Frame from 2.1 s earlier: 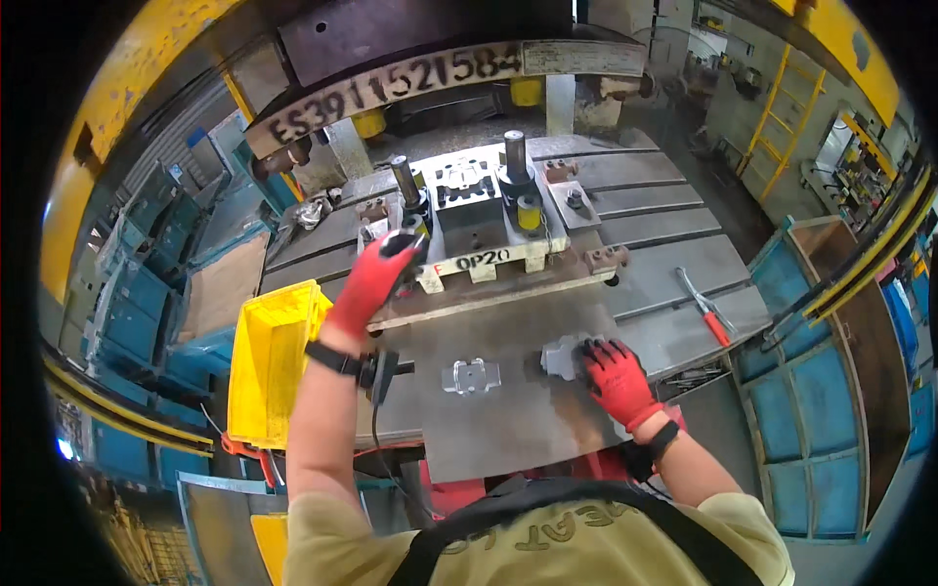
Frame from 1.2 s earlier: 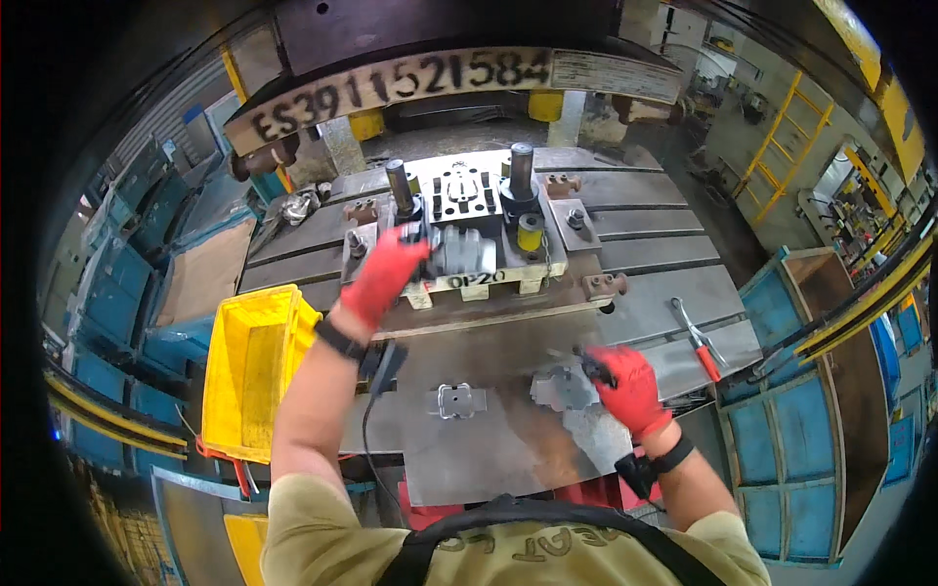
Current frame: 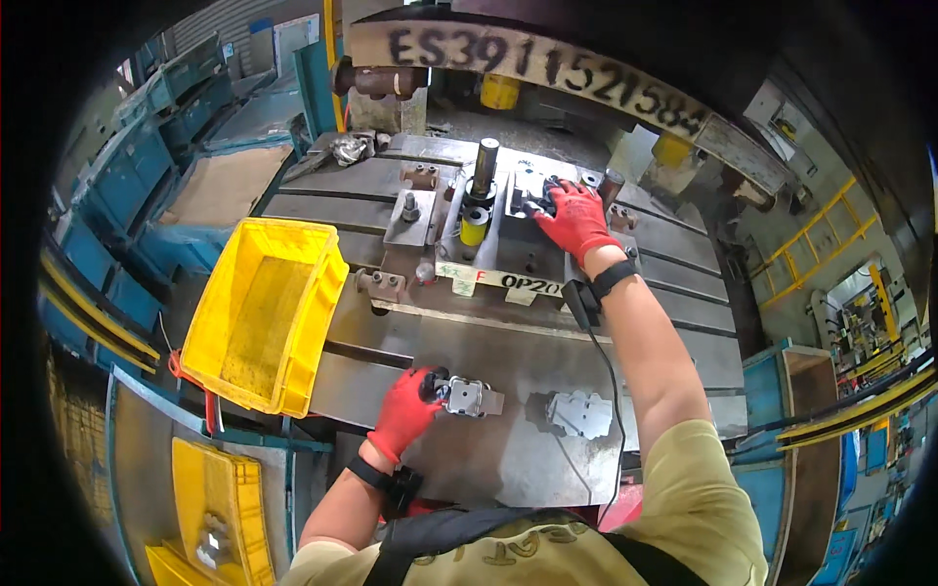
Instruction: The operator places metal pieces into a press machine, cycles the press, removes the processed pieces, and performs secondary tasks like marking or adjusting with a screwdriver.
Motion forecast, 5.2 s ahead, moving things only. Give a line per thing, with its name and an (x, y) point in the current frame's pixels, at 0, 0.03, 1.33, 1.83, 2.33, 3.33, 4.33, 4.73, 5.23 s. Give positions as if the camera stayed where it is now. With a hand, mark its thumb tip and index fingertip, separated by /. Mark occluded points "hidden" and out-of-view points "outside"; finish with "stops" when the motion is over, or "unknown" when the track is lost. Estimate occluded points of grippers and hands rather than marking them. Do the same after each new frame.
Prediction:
stamped metal plate: (535, 195) (534, 194) (540, 184) (540, 184) (540, 184) hidden (531, 189) (557, 195) (468, 386)
left hand: (453, 402)/(450, 375) (454, 402)/(450, 376) (465, 381)/(454, 344) (396, 416)/(369, 389) (431, 434)/(417, 428) (406, 460)/(404, 440) (517, 191)/(506, 188) (524, 180)/(528, 187) (441, 360)/(435, 339)
right hand: (545, 216)/(563, 195) (544, 217)/(563, 195) (634, 416)/(652, 382) (586, 433)/(589, 413) (633, 432)/(633, 425) (623, 476)/(621, 467) (583, 472)/(602, 451) (586, 473)/(606, 451) (567, 477)/(582, 452)

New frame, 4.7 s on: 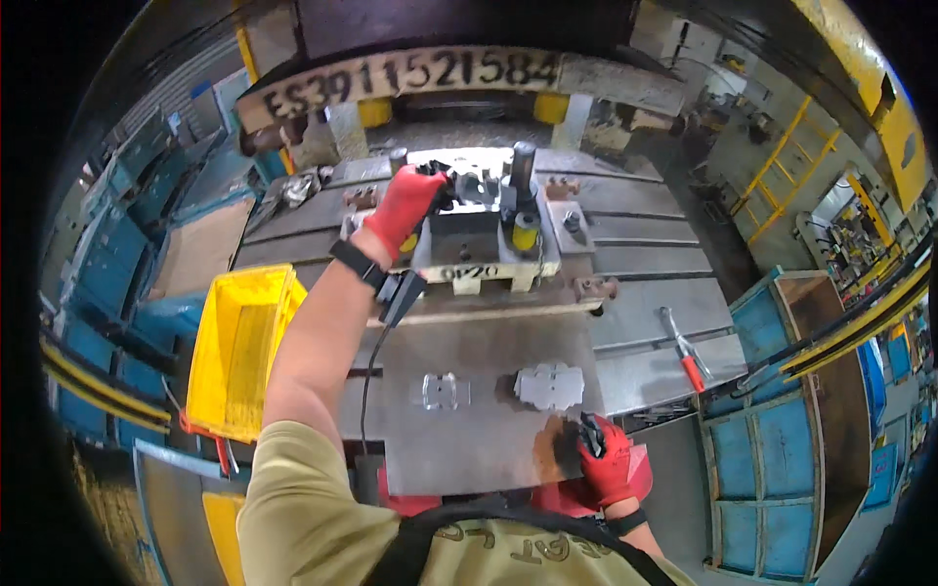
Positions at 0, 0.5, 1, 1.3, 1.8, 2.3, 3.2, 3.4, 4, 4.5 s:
stamped metal plate: (472, 188) (440, 383) (444, 389) stops
stack of flat metal blanks: (550, 387) (550, 387) (550, 387) (550, 387) (550, 387) (550, 387) (550, 387) (550, 387) (538, 327) (510, 328)
orange air blow gun: (193, 425) (193, 425) (193, 425) (193, 425) (217, 400) (218, 402) (313, 488) (438, 522) (575, 466) (568, 446)
left hand: (456, 180)/(462, 185) (427, 368)/(417, 349) (426, 356)/(415, 322) (325, 388)/(300, 367) (244, 394)/(221, 394) (229, 403)/(223, 396) (346, 492)/(333, 469) (457, 517)/(461, 499) (525, 360)/(550, 303) (501, 346)/(527, 313)
right hand: (590, 447)/(605, 421) (571, 454)/(580, 427) (575, 471)/(581, 447) (570, 474)/(574, 451) (531, 477)/(536, 454) (511, 505)/(521, 490) (370, 510)/(400, 452) (441, 492)/(488, 458) (558, 480)/(555, 477) (539, 468)/(538, 460)

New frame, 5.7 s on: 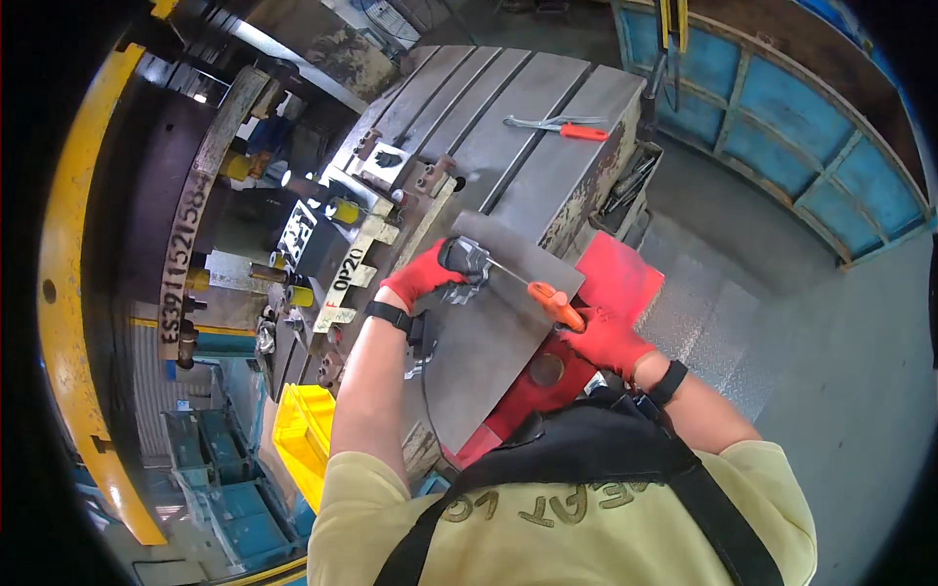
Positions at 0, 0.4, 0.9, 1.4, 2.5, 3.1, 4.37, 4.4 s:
orange air blow gun: (553, 303) (549, 307) (544, 311) (535, 309) (540, 316) (539, 311) (530, 308) (535, 303)
left hand: (479, 275)/(479, 252) (468, 286)/(462, 250) (469, 287)/(462, 249) (462, 275)/(466, 253) (470, 291)/(461, 249) (467, 289)/(458, 242) (460, 286)/(456, 246) (459, 287)/(456, 247)
right hand: (571, 335)/(579, 331) (567, 342)/(574, 337) (562, 344)/(570, 334) (554, 341)/(562, 335) (560, 347)/(569, 339) (559, 346)/(568, 340) (550, 343)/(562, 339) (550, 341)/(562, 340)

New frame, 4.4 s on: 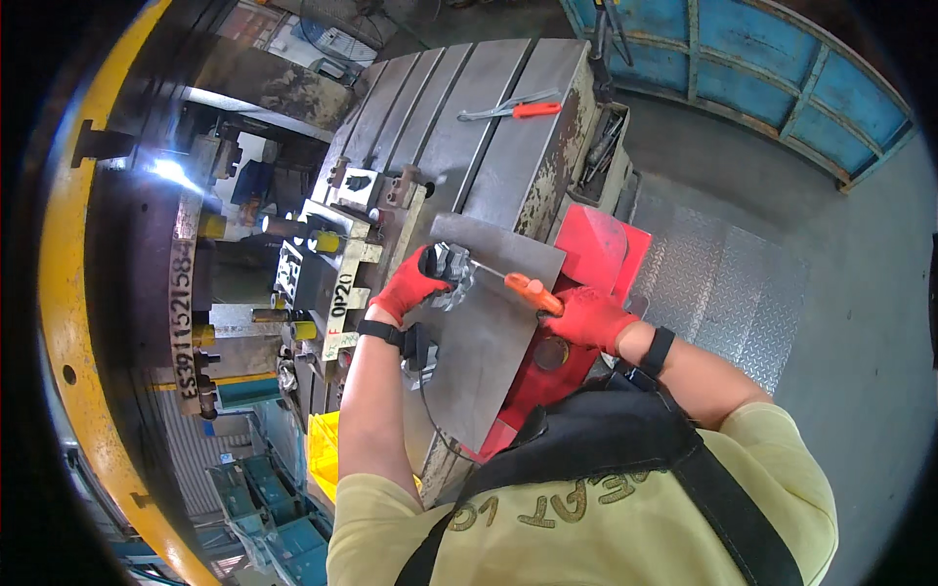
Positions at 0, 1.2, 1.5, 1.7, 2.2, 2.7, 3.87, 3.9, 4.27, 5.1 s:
left hand: (459, 290)/(448, 252) (431, 252)/(445, 250) (431, 246)/(442, 247) (430, 248)/(442, 249) (438, 244)/(455, 245) (444, 259)/(448, 247) (443, 259)/(452, 254) (442, 263)/(450, 256) (473, 296)/(445, 252) (452, 272)/(447, 251)

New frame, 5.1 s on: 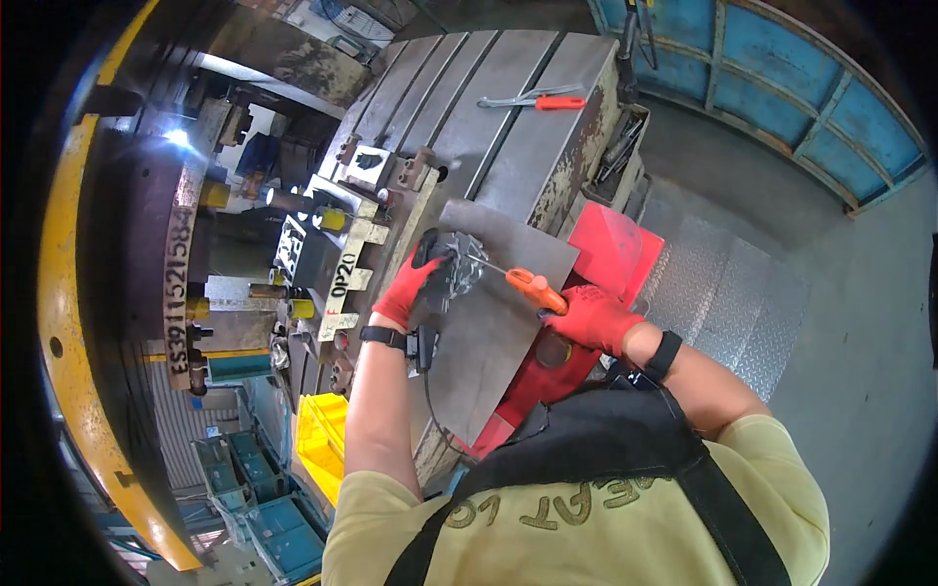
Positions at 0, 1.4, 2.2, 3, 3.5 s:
orange air blow gun: (533, 289) (544, 310) (550, 304) (547, 302) (546, 313)
left hand: (452, 261)/(449, 240) (457, 239)/(459, 226) (458, 230)/(476, 237) (452, 236)/(464, 240) (457, 231)/(469, 234)
right hand: (557, 319)/(573, 322) (567, 339)/(580, 331) stops

